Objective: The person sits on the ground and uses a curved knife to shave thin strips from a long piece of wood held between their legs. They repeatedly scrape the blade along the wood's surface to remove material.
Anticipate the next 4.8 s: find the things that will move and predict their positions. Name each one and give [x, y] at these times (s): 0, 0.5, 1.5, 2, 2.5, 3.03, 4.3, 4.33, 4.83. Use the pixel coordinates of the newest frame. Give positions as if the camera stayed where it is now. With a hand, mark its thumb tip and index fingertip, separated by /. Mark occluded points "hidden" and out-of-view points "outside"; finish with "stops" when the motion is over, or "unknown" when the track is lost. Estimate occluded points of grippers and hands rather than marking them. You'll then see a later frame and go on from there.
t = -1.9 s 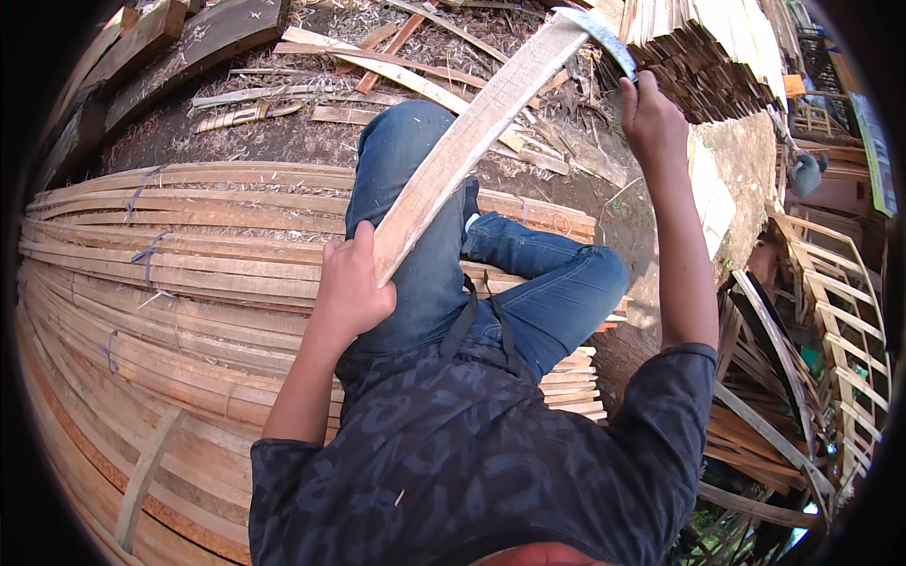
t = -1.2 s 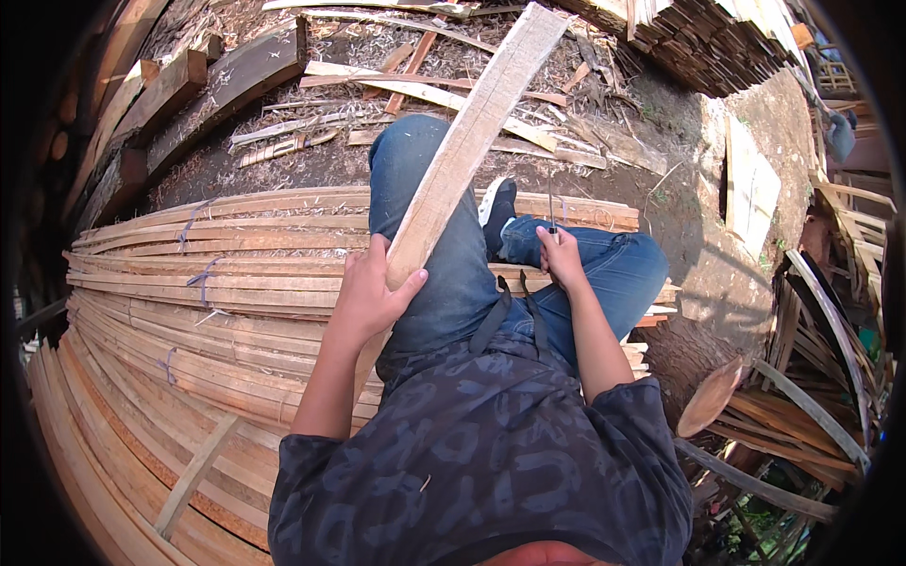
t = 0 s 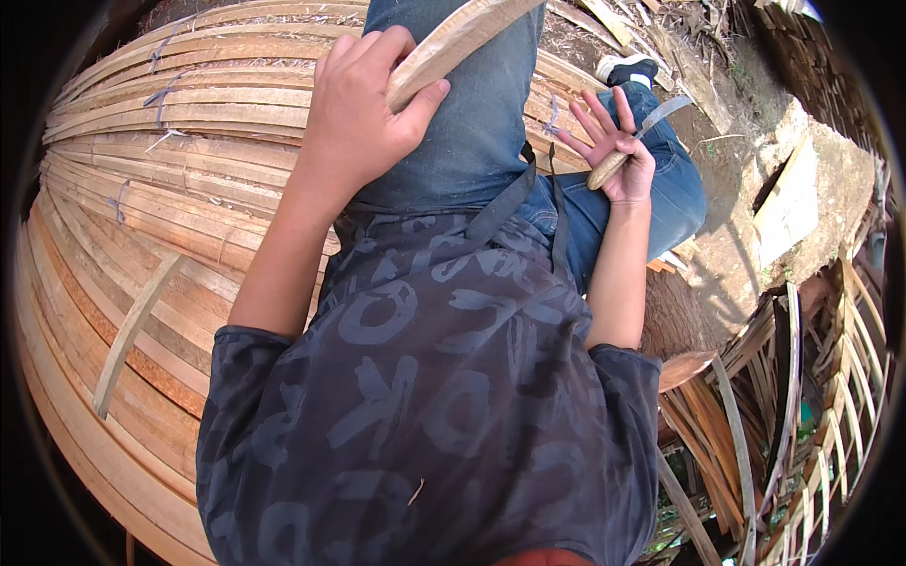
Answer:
long pale wooden slat: [474, 28] [506, 15] [561, 12] outside outside outside outside stops
curved knife with wooden handle: [637, 136] [660, 126] [574, 72] [585, 43] [627, 36] [626, 44] [583, 50] [589, 50] [571, 40]
left hand: [438, 85]/[409, 66] [446, 87]/[421, 68] [454, 90]/[433, 81] [458, 92]/[443, 70] [466, 89]/[451, 64] [466, 90]/[452, 66] [468, 91]/[444, 72] stops
right hand: [620, 142]/[611, 86] [644, 125]/[633, 71] [575, 113]/[586, 117] [595, 72]/[623, 81] [633, 60]/[662, 69] [626, 80]/[646, 79] [582, 102]/[585, 100] [590, 99]/[597, 97] [565, 86]/[590, 86]

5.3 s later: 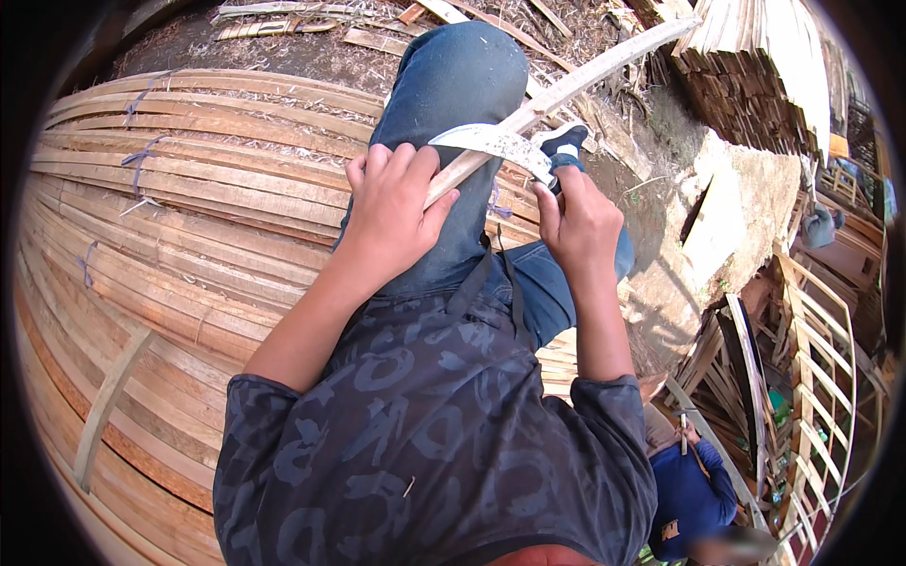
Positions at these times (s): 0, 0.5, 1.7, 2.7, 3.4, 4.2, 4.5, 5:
long pale wooden slat: [527, 115] [525, 109] [520, 125] [515, 120] [510, 119] stops
curved knife with wooden handle: [529, 156] [518, 158] [547, 130] [547, 134] [654, 108] [562, 117] [570, 115] [546, 126]
left hand: [453, 196]/[435, 172] [450, 196]/[426, 174] [449, 203]/[432, 192] [450, 195]/[430, 186] stops
right hand: [534, 184]/[556, 188] [519, 193]/[537, 187] [546, 160]/[575, 168] [543, 170]/[568, 172] [640, 136]/[648, 152] [565, 148]/[588, 163] [575, 137]/[599, 150] [543, 163]/[570, 161]

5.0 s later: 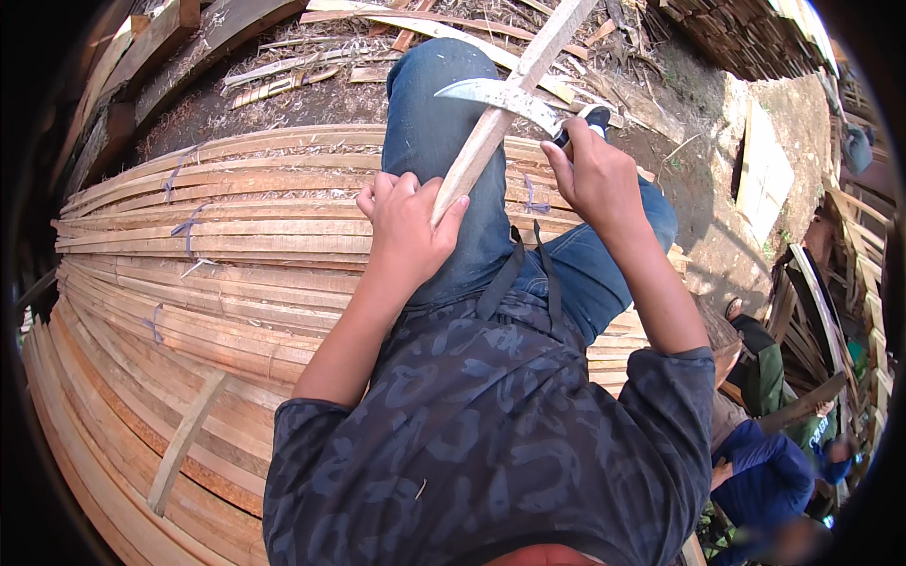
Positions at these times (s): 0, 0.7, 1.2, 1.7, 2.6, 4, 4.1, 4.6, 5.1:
long pale wooden slat: [498, 119] [507, 96] [520, 90] [526, 90] [528, 84] [512, 57] [518, 66] [526, 77] [508, 65]
curved knife with wooden handle: [532, 109] [517, 125] [561, 83] [569, 84] [607, 85] [532, 94] [585, 52] [596, 39] [671, 24]
right hand: [539, 146]/[567, 136] [526, 155]/[550, 141] [568, 116]/[590, 115] [573, 112]/[593, 112] [616, 122]/[623, 124] [556, 119]/[580, 111] [594, 74]/[614, 80] [603, 59]/[625, 69] [669, 41]/[677, 64]

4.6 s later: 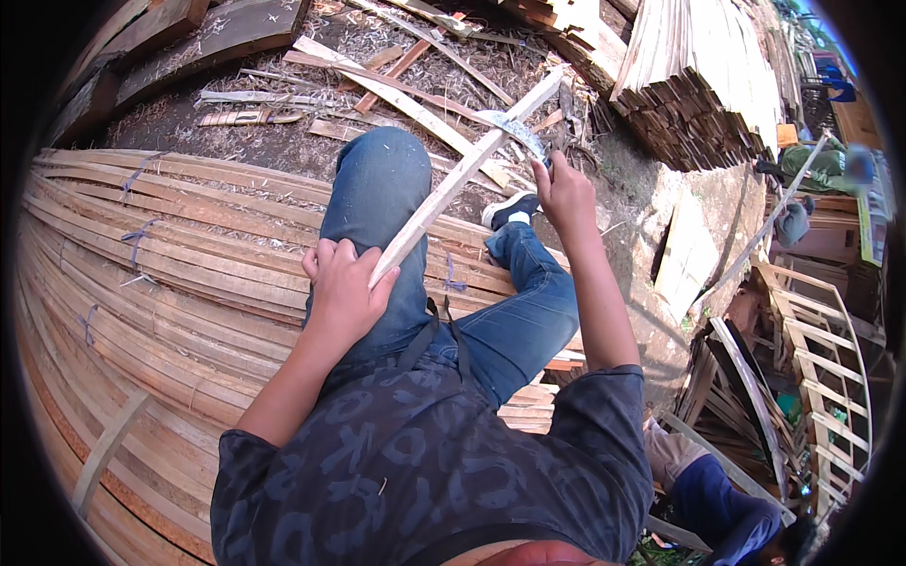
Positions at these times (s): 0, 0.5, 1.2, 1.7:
long pale wooden slat: [460, 175] [447, 163] [436, 172] [432, 171]
curved knife with wooden handle: [531, 143] [605, 129] [517, 159] [455, 180]
left hand: [392, 271]/[376, 266] [380, 273]/[364, 269] [379, 273]/[364, 271] [374, 276]/[357, 273]
right hand: [532, 162]/[550, 173] [599, 145]/[602, 166] [510, 188]/[510, 201] [470, 197]/[496, 196]

